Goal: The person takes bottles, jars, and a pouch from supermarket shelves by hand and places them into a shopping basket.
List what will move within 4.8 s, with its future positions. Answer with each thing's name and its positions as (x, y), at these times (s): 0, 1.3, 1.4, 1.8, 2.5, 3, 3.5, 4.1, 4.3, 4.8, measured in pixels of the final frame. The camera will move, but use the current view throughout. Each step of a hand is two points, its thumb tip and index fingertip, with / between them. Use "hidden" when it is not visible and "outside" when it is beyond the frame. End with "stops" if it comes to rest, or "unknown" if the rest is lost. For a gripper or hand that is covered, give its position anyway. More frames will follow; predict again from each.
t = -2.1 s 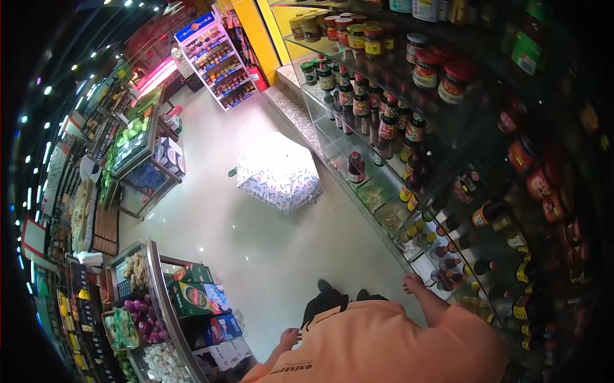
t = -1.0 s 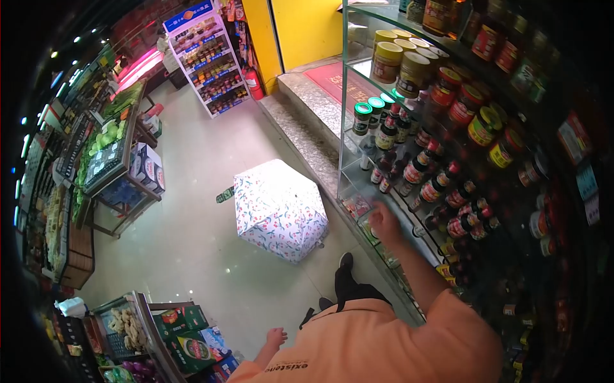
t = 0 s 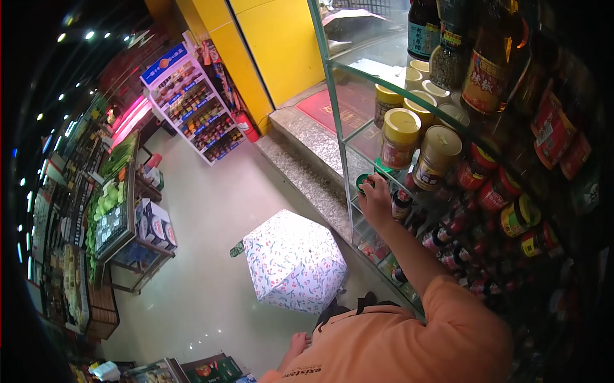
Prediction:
small green-lidded jar: (366, 186) (378, 306) (385, 319) (408, 372) outside outside outside hidden hidden hidden
left hand: (306, 331)/(307, 332) (364, 313)/(379, 300) (374, 328)/(390, 316) outside/(422, 375) (406, 354)/(410, 353) (472, 374)/(469, 372) outside outside outside unknown
right hand: (362, 195)/(363, 187) (400, 324)/(408, 317) (409, 340)/(418, 331) outside outside outside outside unknown

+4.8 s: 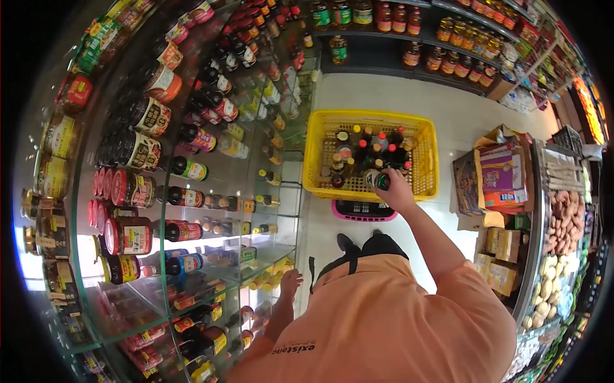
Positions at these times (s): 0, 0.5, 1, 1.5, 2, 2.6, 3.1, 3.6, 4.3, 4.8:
small green-lidded jar: (377, 179) (353, 174) (342, 184) (336, 182) hidden hidden hidden hidden hidden hidden
left hand: (296, 273)/(298, 272) (339, 333)/(335, 331) (393, 333)/(388, 335) (396, 332)/(398, 331) (392, 332)/(394, 330) (400, 353)/(402, 349) (402, 364)/(402, 359) outside/(391, 381) outside outside
right hand: (379, 190)/(386, 173) (354, 183)/(355, 168) (352, 193)/(348, 174) (341, 192)/(340, 181) (359, 180)/(363, 185) (346, 244)/(344, 241) (338, 317)/(338, 312) (305, 357)/(305, 353) outside outside

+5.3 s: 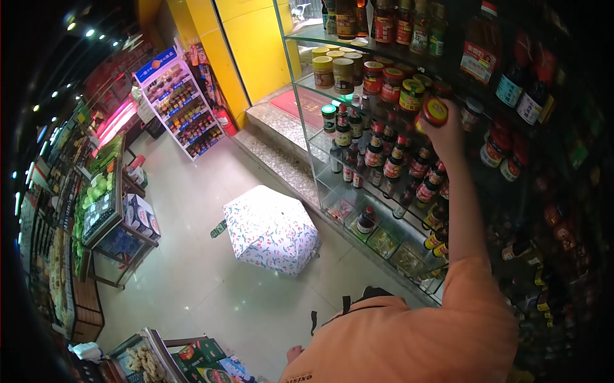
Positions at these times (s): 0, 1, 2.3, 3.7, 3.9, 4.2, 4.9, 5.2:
red-lidded sauce jar with yellow label: (432, 115) (411, 317) (517, 382) hidden outside outside hidden hidden
left hand: (299, 342)/(299, 342) (406, 334)/(405, 311) (513, 381)/(515, 376) (497, 355)/(493, 353) (478, 366)/(479, 361) (488, 368)/(484, 365) (494, 377)/(490, 375) (494, 378)/(490, 376)
right hand: (425, 120)/(439, 100) (439, 312)/(431, 306) outside unknown

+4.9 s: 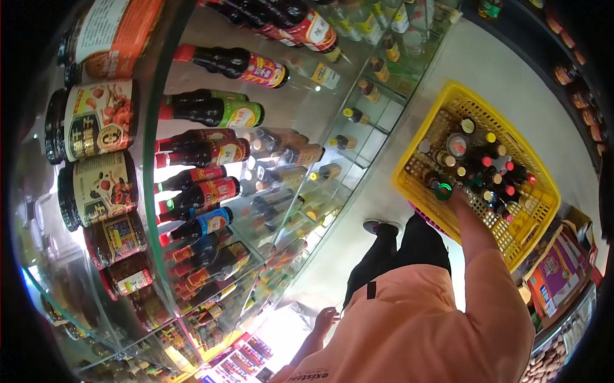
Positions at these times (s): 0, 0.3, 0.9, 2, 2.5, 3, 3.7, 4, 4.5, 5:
dark bottle with green label and tan cap: hidden hidden hidden (300, 223) (356, 257) (412, 255) (500, 233) (477, 219) (469, 212) (475, 210)
left hand: (334, 312)/(335, 308) (337, 309)/(338, 306) (338, 312)/(341, 310) (320, 317)/(322, 314) (328, 306)/(314, 272) (381, 309)/(381, 276) (345, 266)/(345, 259) (347, 283)/(347, 278) (341, 300)/(340, 294) (340, 309)/(339, 303)
right hand: (449, 203)/(457, 187) (451, 204)/(457, 189) (351, 229)/(349, 218) (284, 249)/(274, 241) (344, 271)/(354, 253) (461, 310)/(472, 289) (503, 264)/(516, 262) (481, 242)/(491, 235) (474, 231)/(483, 220) (477, 253)/(484, 246)

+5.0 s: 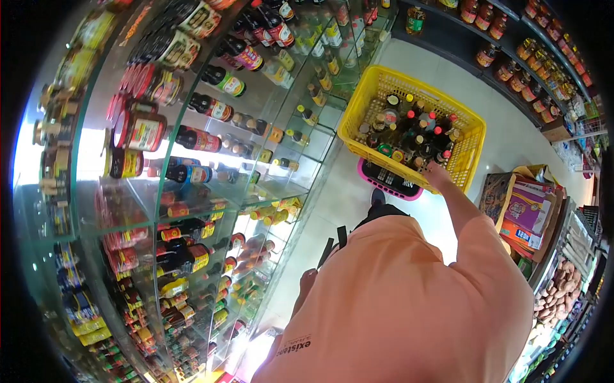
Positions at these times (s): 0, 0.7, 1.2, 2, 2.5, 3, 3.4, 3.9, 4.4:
left hand: (317, 274)/(315, 270) (326, 298)/(327, 297) (360, 271)/(359, 270) (479, 238)/(475, 236) (494, 130)/(489, 130) (477, 119)/(463, 108) (481, 115)/(468, 109) (465, 108)/(458, 109) (464, 96)/(462, 101)
right hand: (424, 173)/(428, 168) (429, 280)/(430, 279) (465, 296)/(465, 292) (501, 293)/(497, 293) (533, 241)/(531, 241) (543, 197)/(541, 199) (558, 143)/(556, 145) (536, 104)/(535, 104) (510, 61)/(509, 63)

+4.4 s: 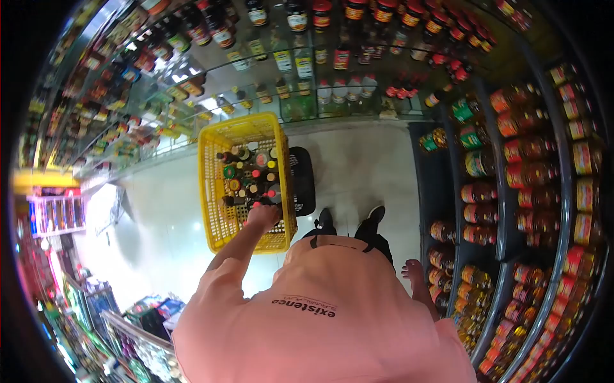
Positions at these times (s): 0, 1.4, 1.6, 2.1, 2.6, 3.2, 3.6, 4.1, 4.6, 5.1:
dark bottle with red label and red cap: (267, 201) (483, 153) (477, 142) (443, 101) (424, 74) (452, 74) (466, 69) (457, 67) (446, 65) hidden
left hand: (276, 214)/(273, 214) (470, 174)/(459, 148) (468, 169)/(459, 142) (435, 131)/(420, 106) (412, 94)/(402, 74) (418, 82)/(419, 70) (345, 131)/(342, 131) (365, 160)/(363, 161) (382, 161)/(380, 162) (382, 160)/(376, 164)
right hand: (407, 263)/(406, 262) (498, 142)/(495, 138) (490, 128)/(487, 125) (457, 85)/(450, 87) (435, 62)/(428, 68) (455, 74)/(460, 75) (462, 69)/(469, 69) (452, 65)/(461, 62) (451, 63)/(449, 60) (440, 106)/(440, 105)

